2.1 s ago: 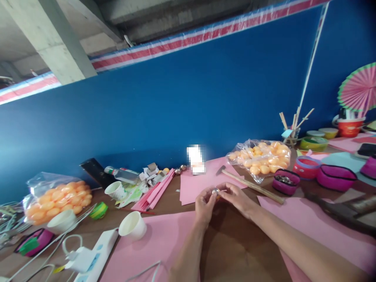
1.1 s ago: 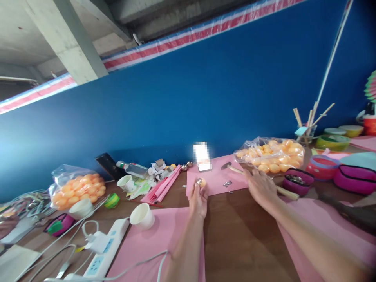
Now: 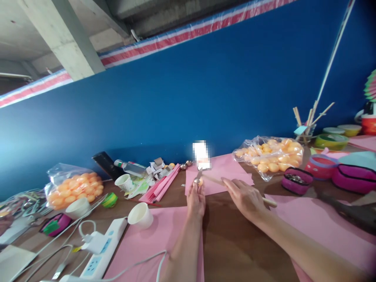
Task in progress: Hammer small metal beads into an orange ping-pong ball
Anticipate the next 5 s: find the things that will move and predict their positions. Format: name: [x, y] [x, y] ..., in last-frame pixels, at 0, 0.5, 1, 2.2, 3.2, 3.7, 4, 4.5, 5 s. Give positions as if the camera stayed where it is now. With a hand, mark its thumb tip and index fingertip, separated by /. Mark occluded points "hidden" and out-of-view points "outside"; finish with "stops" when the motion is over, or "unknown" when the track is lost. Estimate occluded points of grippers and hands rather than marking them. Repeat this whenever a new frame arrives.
orange ping-pong ball with metal studs: [199, 183] [199, 182] [200, 181] [201, 182] [210, 184] [215, 185] [218, 186] stops
small hammer with light wooden handle: [234, 189] [233, 188] [234, 189] [254, 180] [257, 181] stops
left hand: [196, 183]/[196, 180] [196, 183]/[196, 182] [198, 183]/[195, 178] [197, 182]/[199, 180] [207, 184]/[207, 181] [213, 186]/[211, 179] [216, 187]/[214, 180] [218, 187]/[215, 180] [219, 188]/[216, 180]
right hand: [229, 187]/[223, 179] [229, 187]/[223, 180] [229, 187]/[223, 180] [245, 176]/[241, 172] [233, 187]/[231, 189] [229, 183]/[229, 186] [228, 184]/[229, 189] [227, 184]/[226, 187] [225, 187]/[223, 188]

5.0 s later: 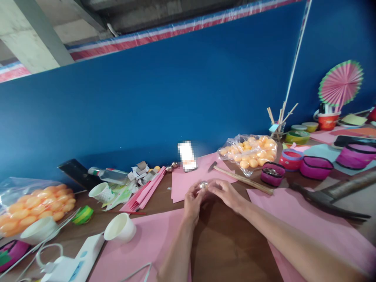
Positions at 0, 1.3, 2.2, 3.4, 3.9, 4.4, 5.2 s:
orange ping-pong ball with metal studs: [204, 186] [204, 186] [204, 187] [205, 187] [206, 187] [195, 185] [185, 185]
small hammer with light wooden handle: [239, 178] [239, 178] [239, 178] [239, 178] [239, 178] [239, 178] [221, 185]
left hand: [205, 189]/[201, 180] [205, 190]/[202, 180] [206, 190]/[203, 181] [205, 188]/[203, 180] [204, 188]/[204, 180] [191, 184]/[190, 178] [183, 185]/[180, 180]
right hand: [210, 187]/[208, 188] [210, 189]/[209, 191] [210, 188]/[211, 188] [210, 185]/[208, 183] [210, 184]/[207, 184] [231, 175]/[225, 168] [214, 185]/[211, 182]

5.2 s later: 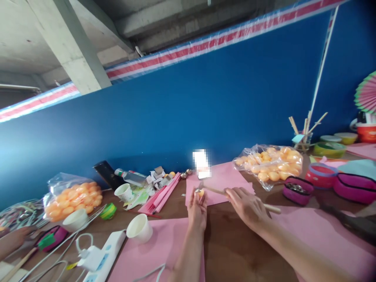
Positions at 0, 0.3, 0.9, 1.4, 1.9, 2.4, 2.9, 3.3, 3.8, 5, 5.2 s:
orange ping-pong ball with metal studs: [200, 193] [200, 193] [200, 193] [201, 194] [200, 193] [200, 192] [200, 193] [203, 194] [208, 195] [214, 195] [214, 196]
small hammer with light wooden handle: [238, 197] [238, 196] [238, 198] [238, 199] [238, 198] [238, 197] [238, 199] [259, 189] stops
left hand: [198, 192]/[195, 188] [198, 193]/[196, 188] [197, 192]/[199, 190] [196, 192]/[199, 190] [197, 193]/[198, 190] [198, 192]/[198, 190] [196, 192]/[198, 192] [199, 193]/[200, 190] [204, 193]/[204, 188] [212, 196]/[210, 189] [212, 196]/[210, 189]
right hand: [230, 196]/[227, 193] [230, 196]/[227, 192] [230, 197]/[225, 190] [230, 197]/[225, 190] [230, 197]/[225, 190] [230, 197]/[225, 189] [229, 196]/[225, 190] [246, 184]/[242, 180] [252, 187]/[245, 182] [232, 199]/[226, 197] [231, 197]/[227, 197]

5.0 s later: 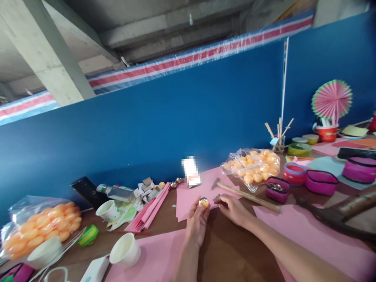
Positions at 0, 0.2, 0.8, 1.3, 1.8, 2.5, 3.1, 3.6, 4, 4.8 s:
left hand: [202, 204]/[200, 196] [202, 203]/[200, 197] [206, 204]/[202, 195] [209, 206]/[204, 196] stops

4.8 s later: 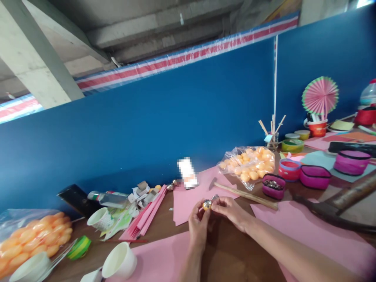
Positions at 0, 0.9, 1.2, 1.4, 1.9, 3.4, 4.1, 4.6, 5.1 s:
orange ping-pong ball with metal studs: [207, 205] [208, 205] [209, 207] [209, 206] [207, 206] [188, 205] stops
small hammer with light wooden handle: [242, 193] [242, 193] [242, 193] [242, 193] [242, 193] [223, 207] [225, 202] [224, 205] [224, 206]
left hand: [208, 209]/[203, 198] [210, 210]/[205, 199] [210, 211]/[206, 200] [211, 211]/[206, 200] [207, 208]/[204, 200] [184, 206]/[186, 203] [186, 206]/[188, 202] [187, 205]/[185, 200] [188, 205]/[184, 198]
right hand: [213, 206]/[215, 209] [214, 207]/[215, 207] [214, 207]/[213, 207] [214, 206]/[214, 207] [212, 207]/[213, 205] [216, 205]/[211, 200] [219, 200]/[215, 194] [217, 202]/[212, 197] [217, 203]/[212, 198]

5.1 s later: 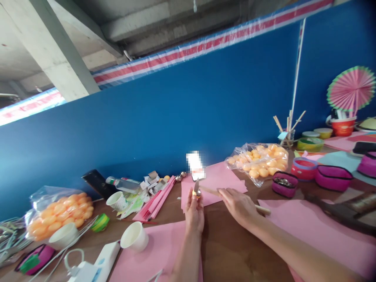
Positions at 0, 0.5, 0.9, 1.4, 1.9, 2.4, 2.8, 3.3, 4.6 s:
small hammer with light wooden handle: [231, 198] [231, 197] [240, 192] [252, 187] stops
left hand: [196, 194]/[192, 188] [194, 195]/[193, 193] [193, 195]/[195, 193] [195, 195]/[198, 194] stops
right hand: [224, 195]/[219, 190] [224, 195]/[219, 190] [231, 187]/[227, 182] [244, 183]/[240, 180] [236, 185]/[226, 179] [223, 194]/[217, 194] [232, 186]/[226, 185] [231, 187]/[228, 188] [230, 189]/[226, 188]

